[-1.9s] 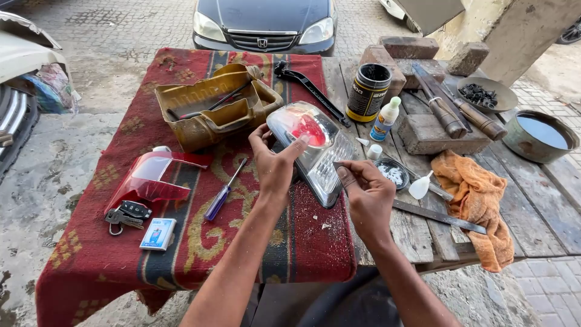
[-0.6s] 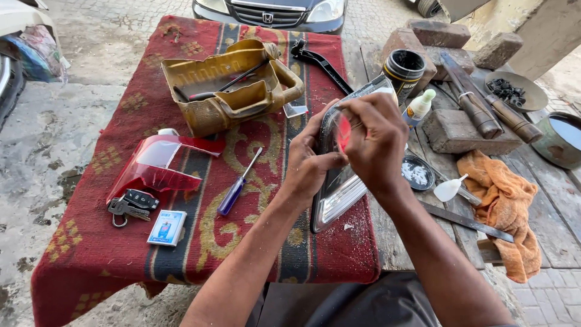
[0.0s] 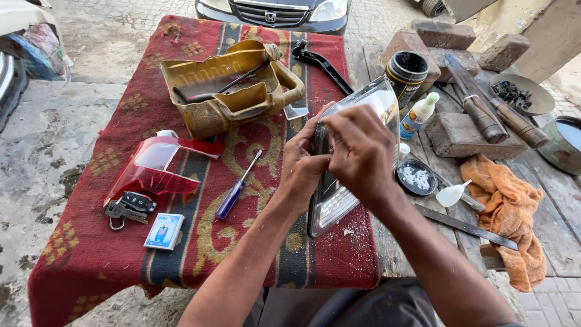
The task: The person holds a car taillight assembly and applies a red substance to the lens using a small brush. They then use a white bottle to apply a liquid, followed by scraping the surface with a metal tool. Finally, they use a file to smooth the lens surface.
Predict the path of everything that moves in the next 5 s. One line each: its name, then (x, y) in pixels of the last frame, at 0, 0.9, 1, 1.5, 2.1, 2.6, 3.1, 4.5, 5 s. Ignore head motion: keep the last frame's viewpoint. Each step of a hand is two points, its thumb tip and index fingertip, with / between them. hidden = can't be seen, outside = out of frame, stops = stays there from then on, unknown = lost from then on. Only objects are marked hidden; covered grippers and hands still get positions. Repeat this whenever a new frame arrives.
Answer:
left hand: (335, 166)/(331, 112) (340, 167)/(334, 101) (341, 168)/(335, 101) (341, 171)/(337, 105) (343, 175)/(342, 111) (344, 171)/(341, 109) (340, 173)/(340, 110) (341, 175)/(337, 111) (337, 172)/(335, 111)
right hand: (329, 123)/(322, 124) (334, 118)/(330, 121) (345, 105)/(340, 110) (339, 120)/(334, 125) (347, 111)/(337, 115) (334, 128)/(328, 130) (347, 118)/(336, 123) (362, 112)/(352, 112) (365, 114)/(363, 115)

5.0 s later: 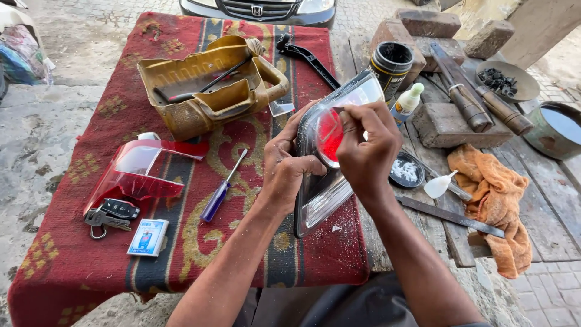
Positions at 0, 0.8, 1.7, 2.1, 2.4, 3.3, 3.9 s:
small flat metal scraper blade: (339, 109) (326, 126) (345, 124) (342, 119) (337, 115) (338, 127) (345, 128)
right hand: (345, 110)/(344, 111) (331, 129)/(324, 132) (351, 126)/(346, 127) (351, 123)/(348, 122) (341, 118)/(337, 119) (343, 133)/(338, 131) (350, 135)/(346, 130)

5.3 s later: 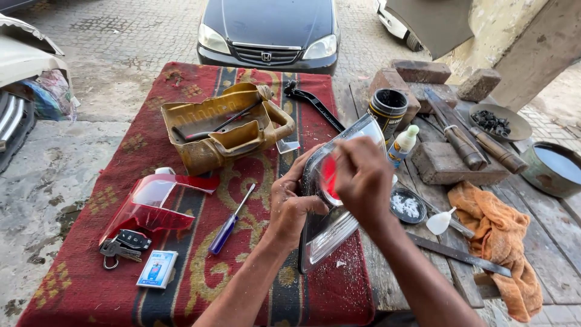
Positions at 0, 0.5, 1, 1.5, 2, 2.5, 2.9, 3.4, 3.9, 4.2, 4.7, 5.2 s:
small flat metal scraper blade: hidden hidden (330, 156) (330, 160) (339, 159) (351, 156) (345, 168) (352, 165) (345, 172) (346, 170) (348, 164) (352, 179)
right hand: (339, 148)/(333, 145) (337, 152)/(329, 149) (333, 159)/(327, 155) (332, 161)/(329, 159) (344, 161)/(338, 158) (354, 160)/(349, 155) (346, 171)/(343, 168) (355, 171)/(352, 165) (345, 177)/(341, 171) (347, 177)/(343, 170) (350, 168)/(346, 163) (352, 184)/(350, 177)

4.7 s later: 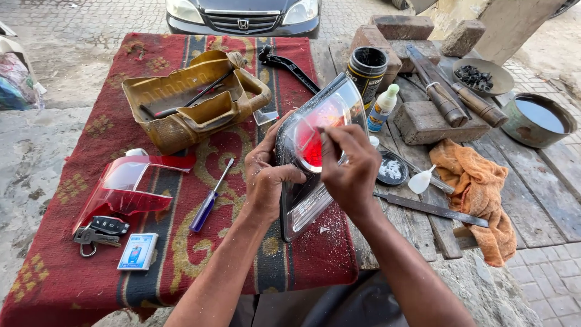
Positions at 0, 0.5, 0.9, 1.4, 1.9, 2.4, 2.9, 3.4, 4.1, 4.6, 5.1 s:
small flat metal scraper blade: (321, 130) (326, 145) (360, 200) (363, 207) (366, 218) stops
left hand: (300, 181)/(293, 119) (303, 184)/(296, 120) (302, 184)/(296, 117) (305, 185)/(302, 120) (303, 181)/(297, 117) (303, 185)/(300, 119) (291, 187)/(300, 117) (281, 146)/(304, 116) (253, 134)/(303, 114) (248, 135)/(304, 117) (260, 131)/(304, 112)
right hand: (326, 135)/(322, 130) (328, 152)/(326, 144) (352, 201)/(349, 192) (305, 169)/(311, 106) (303, 178)/(300, 113) (314, 218)/(312, 150) (303, 190)/(304, 120) (306, 202)/(298, 134) (293, 247)/(288, 182) (289, 191)/(292, 122) (300, 185)/(307, 115)

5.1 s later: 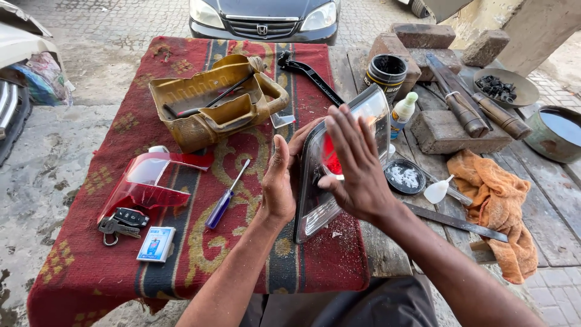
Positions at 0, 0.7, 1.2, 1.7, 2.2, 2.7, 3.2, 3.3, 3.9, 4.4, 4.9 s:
left hand: (281, 132)/(323, 115) (285, 135)/(319, 116) (289, 136)/(325, 118) (289, 140)/(323, 122) (290, 141)/(325, 120) (288, 142)/(324, 123) (285, 141)/(319, 122) (286, 142)/(325, 124) (290, 138)/(323, 116) (285, 136)/(321, 116) (285, 139)/(322, 122)
right hand: (317, 186)/(326, 118) (324, 214)/(335, 150) (303, 212)/(318, 141) (317, 195)/(313, 125) (340, 163)/(346, 101) (320, 216)/(317, 146) (307, 248)/(303, 192) (313, 228)/(313, 165) (314, 179)/(325, 114) (318, 210)/(327, 144) (380, 195)/(391, 168)

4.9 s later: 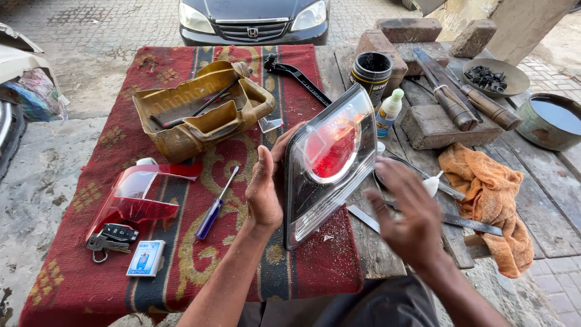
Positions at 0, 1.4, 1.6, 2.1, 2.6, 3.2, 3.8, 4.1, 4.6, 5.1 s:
small white glue bottle with nozzle: (430, 185) (353, 131) (352, 133) (349, 133) stops
right hand: (367, 196)/(376, 168) (352, 141)/(358, 118) (350, 142)/(357, 122) (350, 140)/(353, 122) (349, 138)/(352, 123) stops

